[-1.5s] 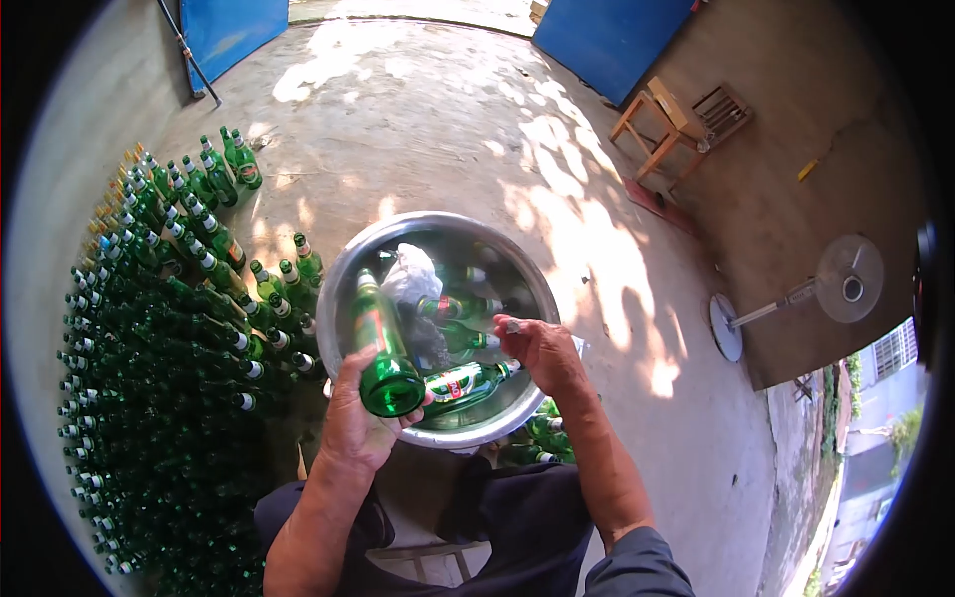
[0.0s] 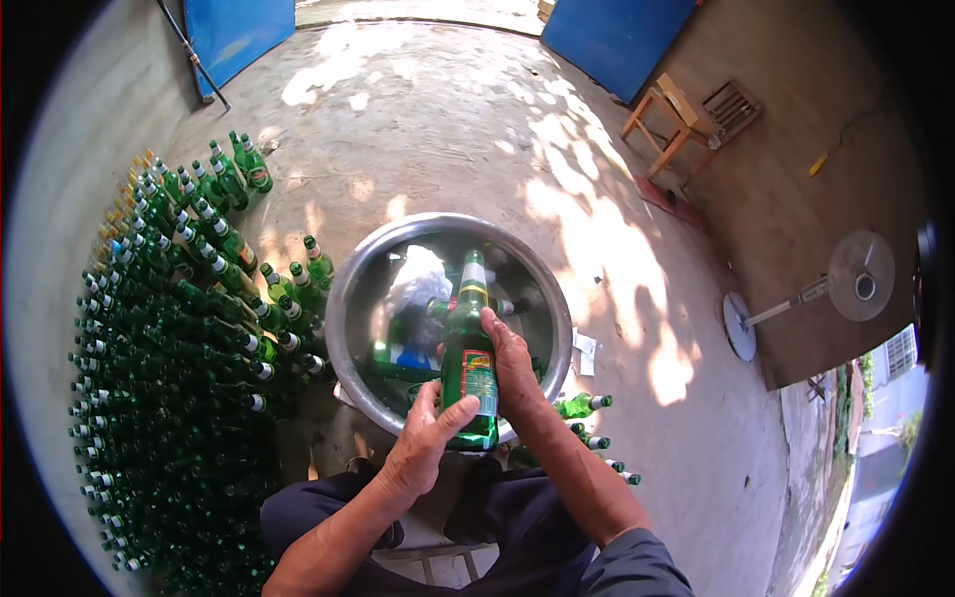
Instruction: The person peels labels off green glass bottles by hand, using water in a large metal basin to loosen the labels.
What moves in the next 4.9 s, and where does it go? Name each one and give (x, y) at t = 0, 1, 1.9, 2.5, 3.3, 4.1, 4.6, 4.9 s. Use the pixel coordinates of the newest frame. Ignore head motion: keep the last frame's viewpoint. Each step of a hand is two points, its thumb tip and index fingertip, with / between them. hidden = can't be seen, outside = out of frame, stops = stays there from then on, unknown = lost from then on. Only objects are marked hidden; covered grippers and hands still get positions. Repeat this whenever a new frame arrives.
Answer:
green glass beer bottle: (470, 358) (412, 325) (416, 324) (422, 330) (435, 334) (428, 336) (411, 328) (403, 328)
small rectangular red-edged label: (477, 381) (442, 363) (446, 372) (458, 372) (455, 371) stops
left hand: (467, 395)/(469, 385) (392, 344)/(425, 330) (400, 349)/(426, 338) (397, 347)/(434, 343) (410, 347)/(448, 350) (403, 342)/(441, 347) (386, 332)/(427, 322) (373, 327)/(420, 322)
right hand: (489, 308)/(458, 320) (425, 380)/(451, 324) (446, 370)/(456, 331) (453, 358)/(458, 343) (467, 350)/(470, 354) (465, 370)/(475, 369) (477, 372)/(484, 373) (485, 374)/(491, 373)

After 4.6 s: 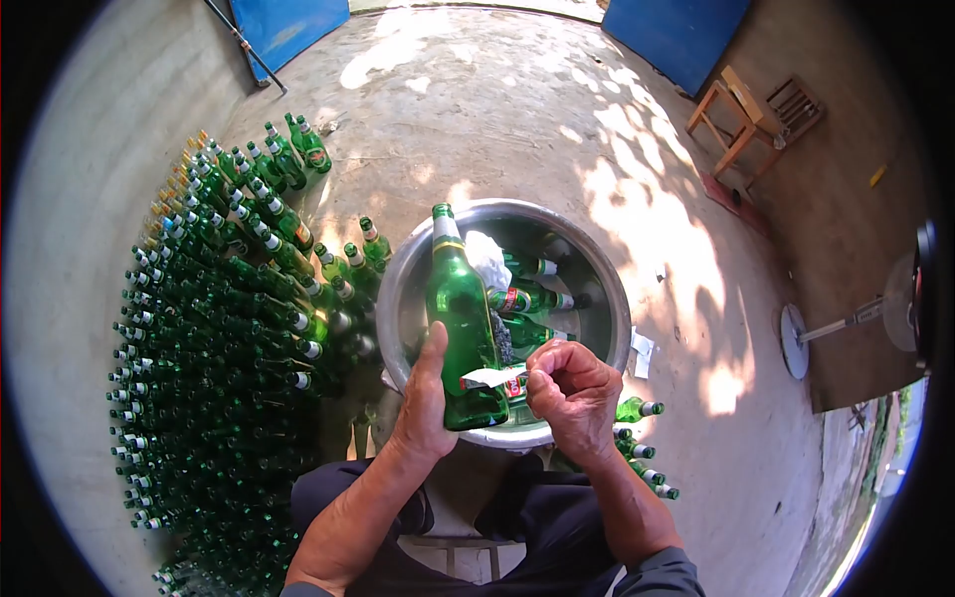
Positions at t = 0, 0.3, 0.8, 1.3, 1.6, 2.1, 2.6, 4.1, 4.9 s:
green glass beer bottle: (461, 321) (453, 321) (460, 326) (473, 333) (472, 333) (516, 352) (531, 355) (512, 347) (480, 342)
small rectangular red-edged label: (495, 376) (495, 377) (613, 295) (638, 342) stops
left hand: (434, 324)/(480, 315) (421, 318)/(472, 315) (414, 324)/(478, 338) (428, 332)/(489, 353) (431, 333)/(488, 353) (512, 391)/(522, 367) (542, 417)/(522, 380) (469, 355)/(514, 350) (449, 342)/(490, 333)
right hand: (526, 375)/(534, 376) (535, 377)/(542, 377) (642, 303)/(636, 312) (649, 335)/(657, 331) (653, 319)/(649, 315) (550, 315)/(527, 299) (558, 302)/(526, 312) (511, 359)/(529, 295) (515, 334)/(505, 311)

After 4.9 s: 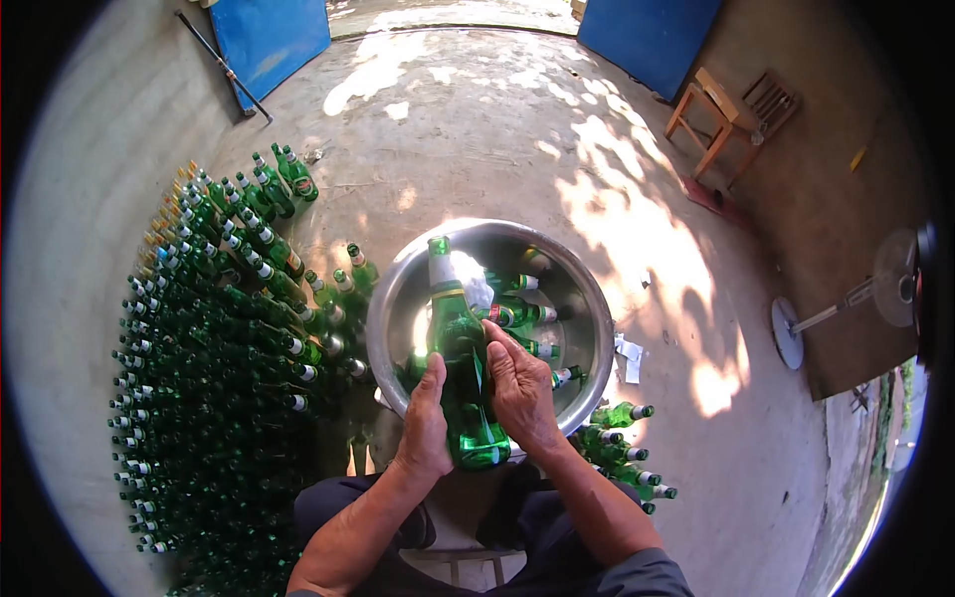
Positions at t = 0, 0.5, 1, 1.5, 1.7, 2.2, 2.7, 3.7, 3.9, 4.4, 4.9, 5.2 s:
green glass beer bottle: (461, 355) (441, 346) (398, 336) (395, 338) (401, 341) (410, 343) (414, 348) stops
green glass beer bottle: (561, 379) (561, 379) (561, 379) (504, 396) (506, 394) (506, 394) (505, 390) (508, 394) stops
left hand: (432, 356)/(471, 347) (410, 351)/(440, 340) (362, 332)/(409, 324) (358, 330)/(404, 325) (364, 331)/(411, 328) (365, 331)/(419, 333) stops
right hand: (492, 345)/(483, 325) (477, 362)/(469, 337) (453, 391)/(460, 369) (491, 404)/(497, 391) (497, 408)/(503, 388) (501, 414)/(494, 381) (506, 417)/(504, 369) (502, 417)/(511, 374) (486, 404)/(515, 371) (481, 395)/(528, 400) (484, 395)/(524, 393) (490, 408)/(516, 370)

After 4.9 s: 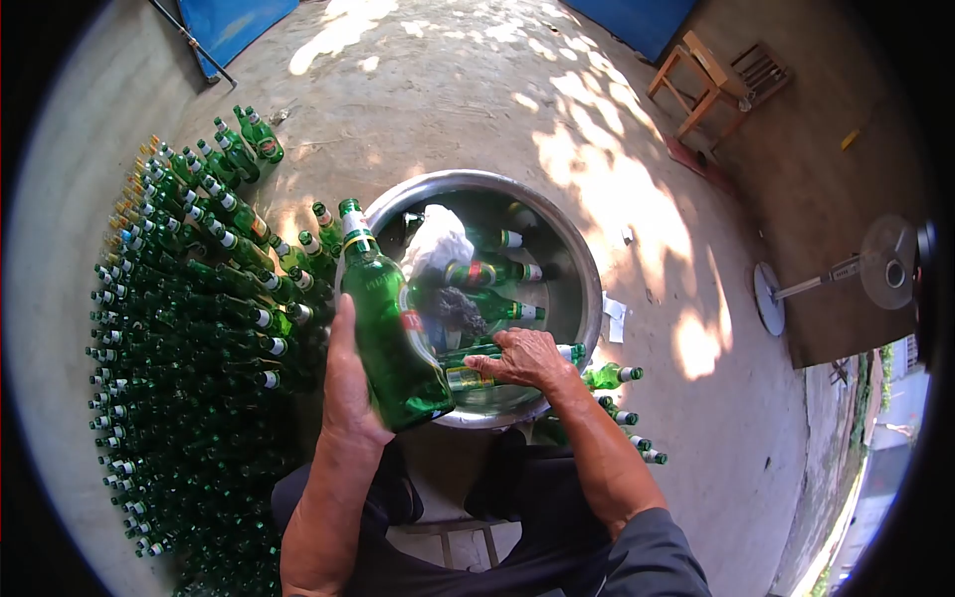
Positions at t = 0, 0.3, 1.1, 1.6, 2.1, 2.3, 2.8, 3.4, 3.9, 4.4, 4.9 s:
green glass beer bottle: (386, 318) (386, 318) (395, 319) (396, 321) (386, 318) (386, 317) (436, 320) (441, 315) (442, 319) (440, 325) (437, 326)
green glass beer bottle: (497, 364) (498, 364) (493, 361) (492, 360) (489, 358) (536, 346) (536, 346) (536, 346) hidden hidden hidden
oval Tsingtao label: (415, 328) (414, 327) (420, 329) (421, 330) (410, 325) (412, 326) (462, 320) (466, 333) (470, 344) (463, 352) (458, 352)
left hand: (331, 299)/(394, 299) (332, 298)/(396, 301) (343, 300)/(401, 304) (343, 301)/(403, 304) (331, 299)/(395, 302) (333, 300)/(398, 303) (409, 312)/(448, 309) (403, 308)/(451, 300) (400, 306)/(459, 296) (393, 308)/(452, 300) (387, 308)/(455, 304)
right hand: (467, 362)/(509, 357) (474, 376)/(499, 333) (495, 370)/(490, 341) (495, 372)/(492, 338) (489, 357)/(492, 314) (478, 333)/(491, 308) (438, 341)/(446, 284) (470, 310)/(463, 283) (481, 309)/(479, 287) (474, 316)/(476, 303) (472, 317)/(471, 300)

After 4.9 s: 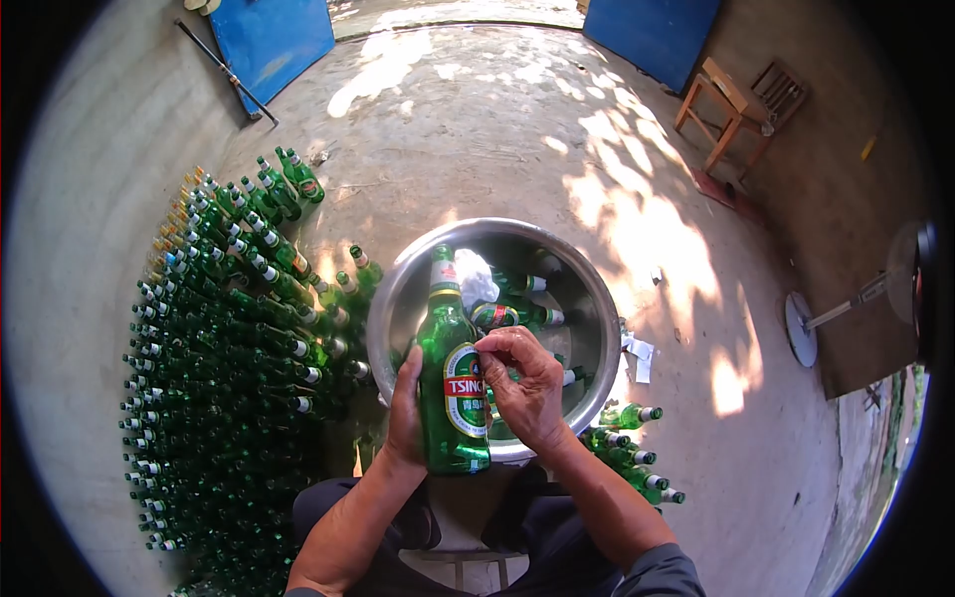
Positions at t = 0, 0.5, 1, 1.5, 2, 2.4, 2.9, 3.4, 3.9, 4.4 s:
oval Tsingtao label: (467, 388) (461, 387) (464, 387) (470, 385) (464, 389) (459, 388) (463, 393) (469, 399) stops
left hand: (407, 347)/(467, 346) (402, 346)/(457, 338) (398, 345)/(464, 346) (409, 346)/(471, 347) (425, 351)/(469, 352) (420, 348)/(463, 346) (427, 354)/(461, 349) (441, 361)/(464, 356) (448, 366)/(472, 362) (439, 362)/(463, 358)
right hand: (480, 358)/(479, 342) (480, 362)/(473, 346) (478, 355)/(479, 348) (488, 353)/(492, 356) (483, 369)/(491, 367) (476, 384)/(483, 380) (469, 375)/(470, 335) (476, 374)/(469, 358) (487, 374)/(480, 365) (476, 375)/(473, 362)

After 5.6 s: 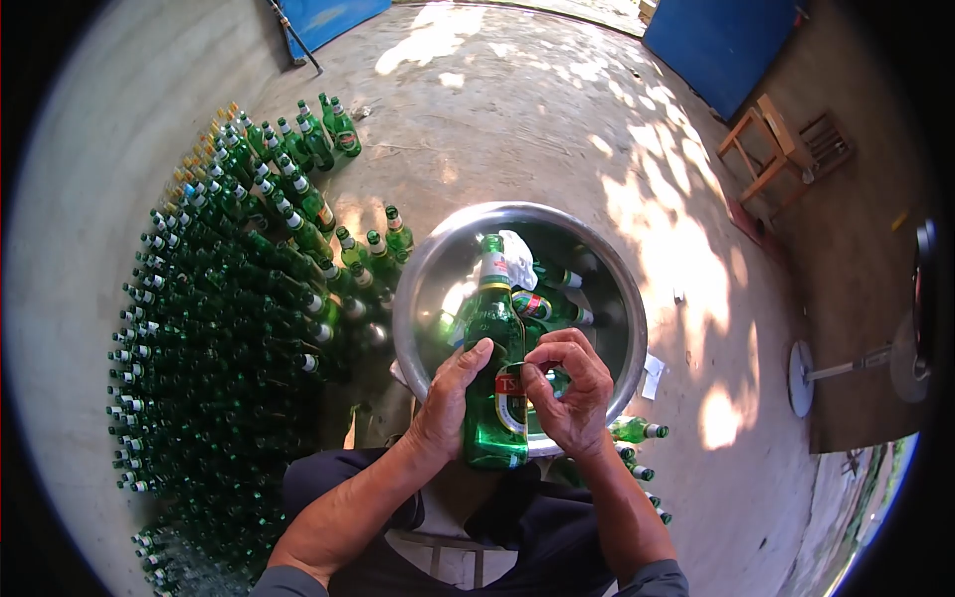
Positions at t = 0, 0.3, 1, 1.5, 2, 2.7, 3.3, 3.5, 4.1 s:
green glass beer bottle: (494, 355) (489, 354) (487, 352) (478, 348) (464, 340) (465, 340) (484, 350) (487, 352) (489, 341)
oval Tsingtao label: (510, 388) (504, 385) (509, 382) (507, 380) (521, 375) (610, 353) (657, 363) (655, 364) (670, 367)
left hand: (482, 338)/(509, 341) (476, 337)/(504, 338) (471, 332)/(507, 328) (454, 320)/(494, 322) (435, 310)/(477, 312) (427, 307)/(474, 316) (448, 317)/(492, 328) (448, 320)/(491, 331) (453, 316)/(503, 319)
right hand: (527, 367)/(532, 354) (513, 376)/(514, 337) (528, 366)/(522, 356) (530, 371)/(528, 359) (544, 366)/(546, 354) (643, 332)/(633, 327) (670, 366)/(666, 365) (663, 368)/(671, 357) (524, 398)/(558, 337)

